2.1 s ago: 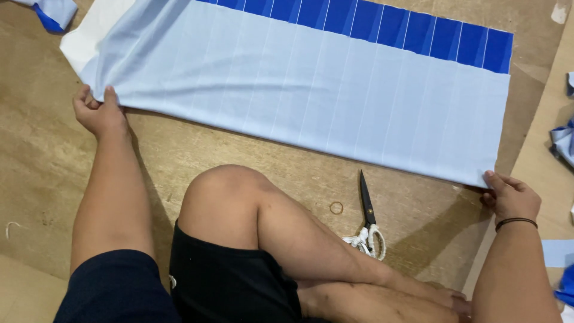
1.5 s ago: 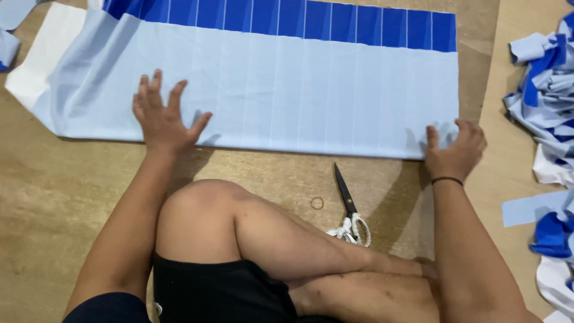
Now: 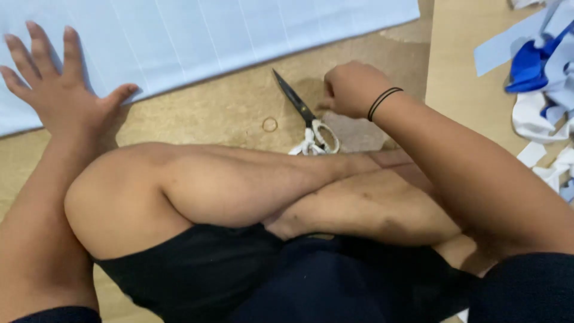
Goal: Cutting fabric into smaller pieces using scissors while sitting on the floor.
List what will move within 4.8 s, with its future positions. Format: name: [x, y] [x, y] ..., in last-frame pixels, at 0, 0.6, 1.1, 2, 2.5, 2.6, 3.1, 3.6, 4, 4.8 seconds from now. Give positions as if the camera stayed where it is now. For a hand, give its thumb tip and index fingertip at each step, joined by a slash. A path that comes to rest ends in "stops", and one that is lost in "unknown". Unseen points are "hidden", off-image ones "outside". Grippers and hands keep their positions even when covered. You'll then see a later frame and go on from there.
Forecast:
scissors with white handles: [309, 118] [312, 110] [365, 123] [416, 89] [421, 77] [420, 73] [423, 96] [424, 99] [425, 100] [428, 75]
left hand: [140, 85]/[74, 27] [136, 82]/[64, 18] [149, 48]/[108, 15] [369, 68]/[361, 16] outside outside outside outside outside [368, 27]/outside
right hand: [321, 107]/[336, 100] [316, 143]/[326, 137] [366, 164]/[367, 150] [412, 120]/[412, 115] [412, 104]/[417, 108] [409, 102]/[417, 108] [415, 126]/[421, 127] [413, 125]/[420, 128] [415, 128]/[419, 129] [413, 103]/[414, 116]

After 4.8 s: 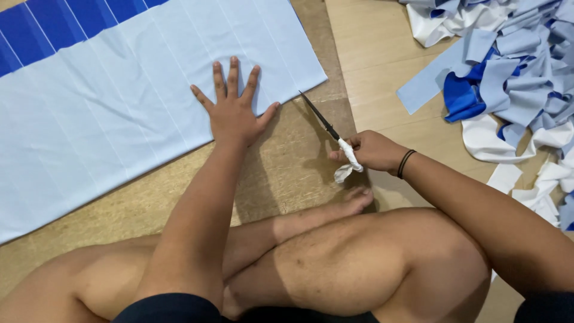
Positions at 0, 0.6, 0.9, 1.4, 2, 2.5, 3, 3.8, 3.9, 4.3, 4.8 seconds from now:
scissors with white handles: [335, 135] [326, 127] [326, 128] [326, 129] [317, 110] [306, 89] [296, 68] [283, 37] [280, 32] [272, 17] [264, 3]
right hand: [331, 159]/[341, 165] [320, 146]/[333, 157] [318, 149]/[331, 157] [317, 151]/[329, 158] [308, 131]/[329, 143] [296, 109]/[318, 124] [283, 87]/[312, 106] [265, 57]/[296, 75] [264, 51]/[296, 69] [256, 40]/[292, 57] [246, 30]/[282, 40]

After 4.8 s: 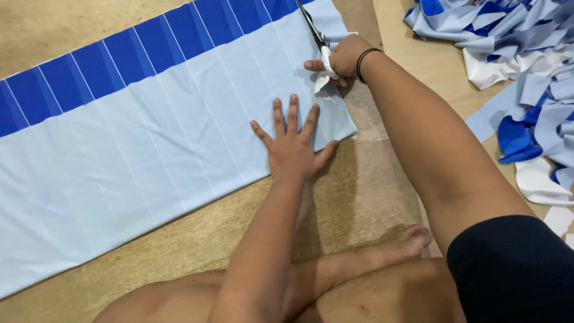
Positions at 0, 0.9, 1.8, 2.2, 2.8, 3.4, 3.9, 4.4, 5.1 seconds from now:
scissors with white handles: [321, 43] [308, 17] [428, 68] [422, 132] [484, 200] [352, 202] [335, 184] [333, 175] [320, 147]
light and dark blue fabric strip: [330, 20] [330, 20] [451, 59] [439, 90] [412, 113] stops
left hand: [335, 143]/[314, 105] [335, 142]/[316, 102] [334, 142]/[316, 101] [323, 159]/[301, 121] [287, 139]/[271, 118] [303, 151]/[272, 107] [310, 158]/[277, 105] stops
right hand: [301, 68]/[334, 77] [290, 33]/[318, 43] [400, 69]/[406, 91] [403, 121]/[403, 147] [494, 188]/[427, 189] [343, 228]/[355, 234] [326, 205]/[344, 214] [324, 200]/[344, 208] [309, 175]/[334, 177]

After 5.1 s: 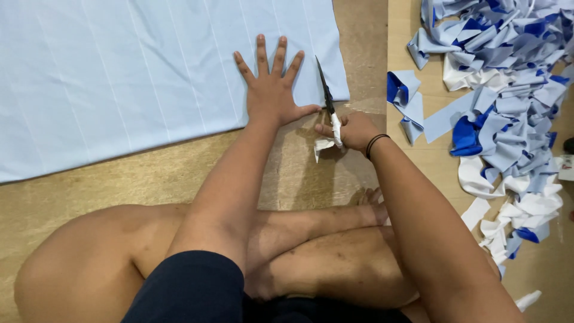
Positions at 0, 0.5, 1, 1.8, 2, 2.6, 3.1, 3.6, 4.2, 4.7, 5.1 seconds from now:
scissors with white handles: [330, 106] [328, 97] [323, 86] [318, 43] [315, 40] [310, 12] outside outside outside [448, 108] [441, 121]
light and dark blue fabric strip: hidden hidden hidden outside outside outside outside outside outside [460, 106] [443, 97]
left hand: [318, 110]/[300, 51] [319, 113]/[302, 53] [312, 117]/[301, 57] [316, 117]/[299, 57] [317, 117]/[297, 56] [319, 117]/[299, 60] [317, 119]/[300, 58] [320, 122]/[301, 61] [334, 127]/[320, 64] [340, 135]/[320, 76] [333, 128]/[312, 68]
right hand: [315, 129]/[333, 139] [312, 120]/[325, 128] [309, 107]/[323, 115] [303, 63]/[318, 76] [306, 53]/[314, 70] [291, 28]/[308, 40] [289, 16]/[305, 29] outside/[306, 11] [322, 7]/[338, 26] [425, 105]/[427, 131] [429, 113]/[420, 130]

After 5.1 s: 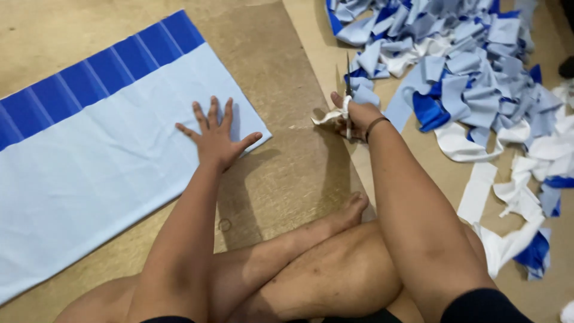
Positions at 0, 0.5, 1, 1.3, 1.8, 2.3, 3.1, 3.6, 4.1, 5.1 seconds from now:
scissors with white handles: [348, 97] [278, 184] [290, 186] [279, 181] [275, 174] [272, 176] [261, 161] [250, 146] [241, 130] [222, 107]
left hand: [261, 139]/[226, 101] [241, 150]/[211, 114] [242, 158]/[204, 117] [246, 161]/[211, 121] [246, 164]/[209, 122] [245, 164]/[209, 121] [244, 168]/[208, 122] [242, 167]/[206, 123] [240, 162]/[204, 121] [239, 162]/[201, 118]
right hand: [333, 95]/[339, 112] [270, 203]/[295, 216] [285, 202]/[302, 211] [276, 197]/[286, 203] [270, 190]/[287, 203] [263, 194]/[284, 203] [256, 182]/[279, 190] [244, 167]/[265, 174] [234, 153]/[251, 154] [213, 124]/[235, 130]

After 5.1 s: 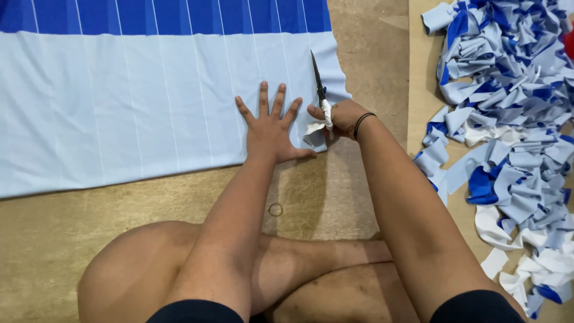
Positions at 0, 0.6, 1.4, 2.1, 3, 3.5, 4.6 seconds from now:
light blue fabric sheet with dark blue band: [161, 90] [161, 90] [161, 90] [161, 90] [161, 90] [161, 90] [146, 85]
scissors with white handles: [322, 95] [321, 71] [317, 44] [315, 23] [440, 192] [384, 167] [376, 165]
light and dark blue fabric strip: [332, 63] [332, 63] [332, 63] [332, 63] [467, 182] [490, 232] [490, 232]
left hand: [315, 156]/[299, 96] [315, 156]/[300, 97] [315, 157]/[301, 98] [317, 158]/[303, 97] [326, 162]/[311, 103] [320, 163]/[308, 104] [318, 93]/[299, 81]
right hand: [307, 108]/[319, 122] [303, 81]/[316, 95] [298, 54]/[312, 72] [293, 38]/[315, 54] [419, 183]/[415, 193] [369, 191]/[381, 192] [317, 138]/[323, 142]

